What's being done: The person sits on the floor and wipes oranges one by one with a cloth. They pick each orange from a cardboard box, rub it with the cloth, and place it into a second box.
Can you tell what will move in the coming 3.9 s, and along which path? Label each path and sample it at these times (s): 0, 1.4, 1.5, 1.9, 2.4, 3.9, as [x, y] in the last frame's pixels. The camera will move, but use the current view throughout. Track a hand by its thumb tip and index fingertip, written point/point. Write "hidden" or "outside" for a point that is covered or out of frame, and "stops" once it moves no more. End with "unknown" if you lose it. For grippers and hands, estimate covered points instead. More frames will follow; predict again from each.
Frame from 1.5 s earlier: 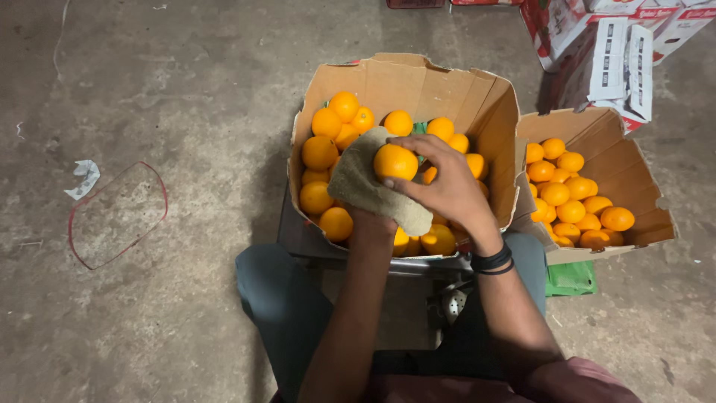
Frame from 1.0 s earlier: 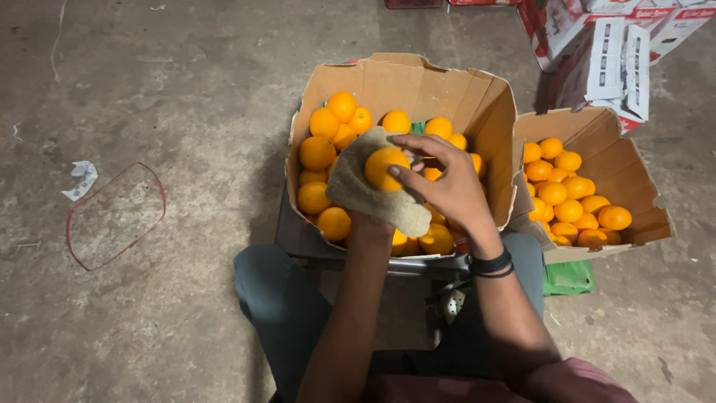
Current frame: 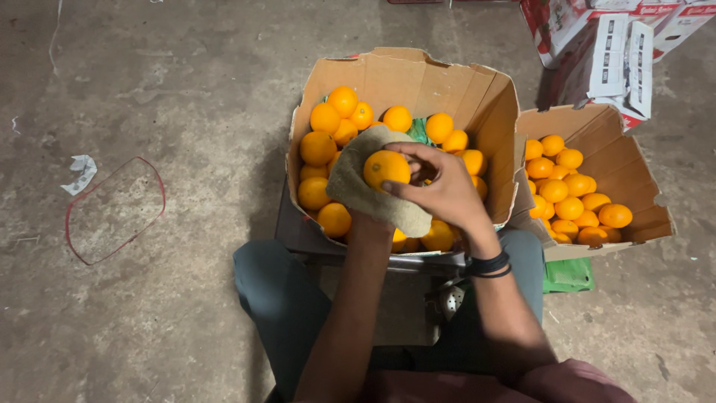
grey-green wiping cloth: [365, 184] [373, 188] [373, 189] [370, 190] [373, 190] [378, 193]
yellowish orange: [387, 171] [396, 177] [393, 178] [391, 175] [394, 172] [402, 190]
left hand: [349, 162]/[384, 145] [359, 162]/[398, 148] [359, 163]/[396, 148] [359, 164]/[396, 149] [359, 161]/[394, 146] [370, 165]/[400, 155]
right hand: [390, 189]/[391, 154] [409, 165]/[396, 158] [404, 163]/[397, 158] [392, 187]/[391, 158] [389, 188]/[394, 151] [416, 170]/[415, 147]

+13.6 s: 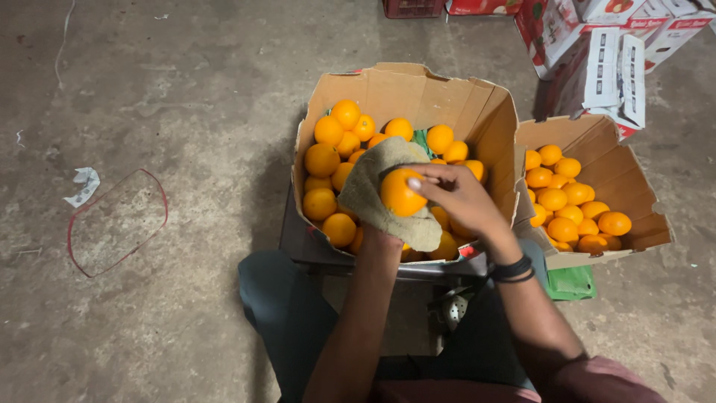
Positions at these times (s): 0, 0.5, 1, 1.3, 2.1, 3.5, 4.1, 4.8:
deep-colored orange: [404, 191] [407, 193] [406, 176] [407, 184] [409, 173] stops
right hand: [411, 183]/[404, 166] [415, 186]/[404, 169] [409, 193]/[408, 158] [419, 181]/[413, 158] [410, 195]/[413, 153] [405, 187]/[415, 148] [407, 189]/[410, 155] [404, 198]/[405, 155]

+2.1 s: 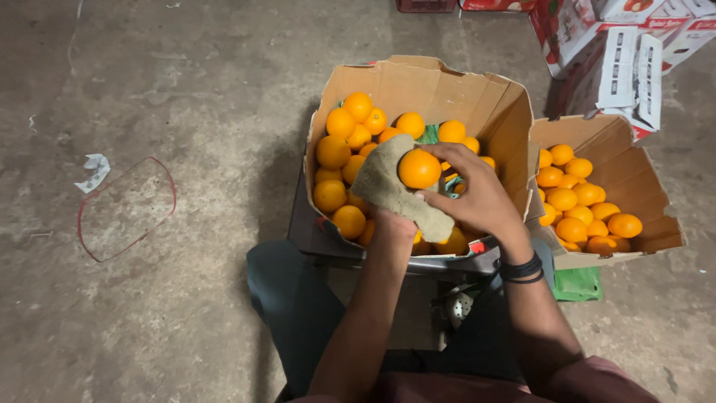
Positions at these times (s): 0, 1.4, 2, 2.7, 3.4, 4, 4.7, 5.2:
left hand: [390, 154]/[410, 145] [384, 159]/[402, 145] [390, 161]/[412, 150] [410, 155]/[418, 153] [386, 155]/[407, 148] [387, 156]/[409, 147] [377, 162]/[403, 150] [368, 167]/[396, 150]

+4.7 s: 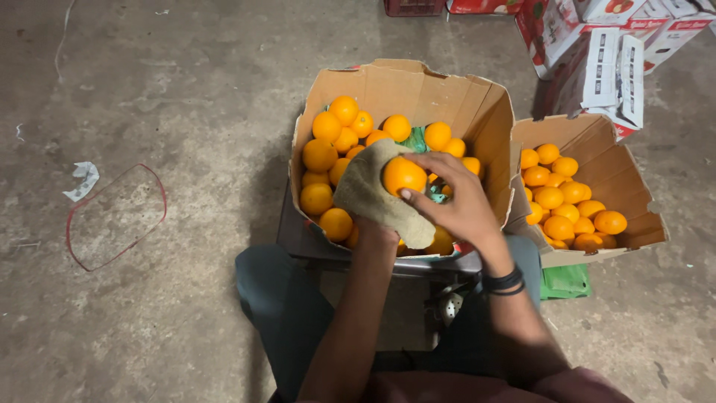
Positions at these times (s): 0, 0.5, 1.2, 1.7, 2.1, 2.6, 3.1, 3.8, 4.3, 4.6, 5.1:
deep-colored orange: [404, 177] [406, 161] [400, 182] [402, 180] [405, 166] [404, 157] [409, 172] [407, 150] [401, 165] [400, 187] [404, 180]
left hand: [366, 163]/[392, 150] [358, 168]/[385, 151] [362, 164]/[392, 149] [364, 164]/[393, 147] [368, 161]/[399, 142] [365, 164]/[391, 143] [371, 164]/[397, 143] [360, 171]/[388, 150] [350, 175]/[383, 148] [358, 171]/[385, 154] [360, 174]/[397, 153]
right hand: [406, 195]/[411, 158] [405, 194]/[403, 146] [406, 202]/[405, 154] [410, 203]/[402, 151] [411, 181]/[413, 126] [410, 184]/[409, 136] [410, 197]/[408, 151] [405, 181]/[407, 140] [406, 186]/[410, 147] [403, 199]/[400, 162] [399, 193]/[402, 150]

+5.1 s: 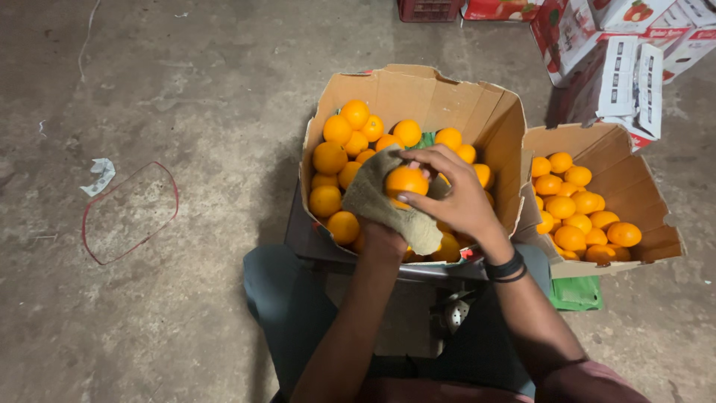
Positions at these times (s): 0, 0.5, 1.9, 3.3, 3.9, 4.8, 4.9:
deep-colored orange: [406, 185] [413, 167] hidden hidden hidden hidden hidden
yellowish orange: hidden hidden hidden [403, 181] [396, 190] [407, 177] [413, 158]
left hand: [362, 178]/[399, 158] [361, 176]/[394, 156] [356, 192]/[384, 175] [358, 182]/[388, 161] [356, 179]/[395, 164] [361, 177]/[391, 153] [367, 176]/[398, 154]
right hand: [400, 197]/[404, 154] [404, 191]/[416, 146] [457, 166]/[454, 140] [405, 203]/[402, 162] [406, 202]/[402, 171] [409, 199]/[414, 157] [411, 186]/[421, 149]

